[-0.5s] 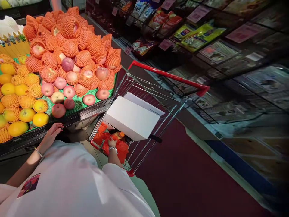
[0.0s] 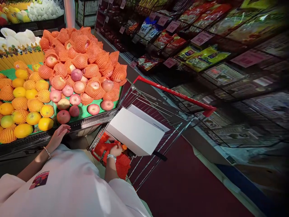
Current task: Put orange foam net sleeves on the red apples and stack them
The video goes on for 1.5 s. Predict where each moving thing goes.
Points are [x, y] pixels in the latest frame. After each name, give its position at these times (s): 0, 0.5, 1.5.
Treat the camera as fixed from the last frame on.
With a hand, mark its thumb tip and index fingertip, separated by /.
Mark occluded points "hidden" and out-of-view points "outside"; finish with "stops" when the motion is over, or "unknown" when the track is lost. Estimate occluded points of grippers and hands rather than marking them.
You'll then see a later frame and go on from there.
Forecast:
empty orange foam net sleeve: [110, 149] [91, 126] [74, 142]
left hand: [68, 129]/[70, 128] [77, 128]/[78, 118] [74, 133]/[72, 134]
right hand: [113, 136]/[112, 134] [99, 126]/[100, 124] [81, 131]/[82, 131]

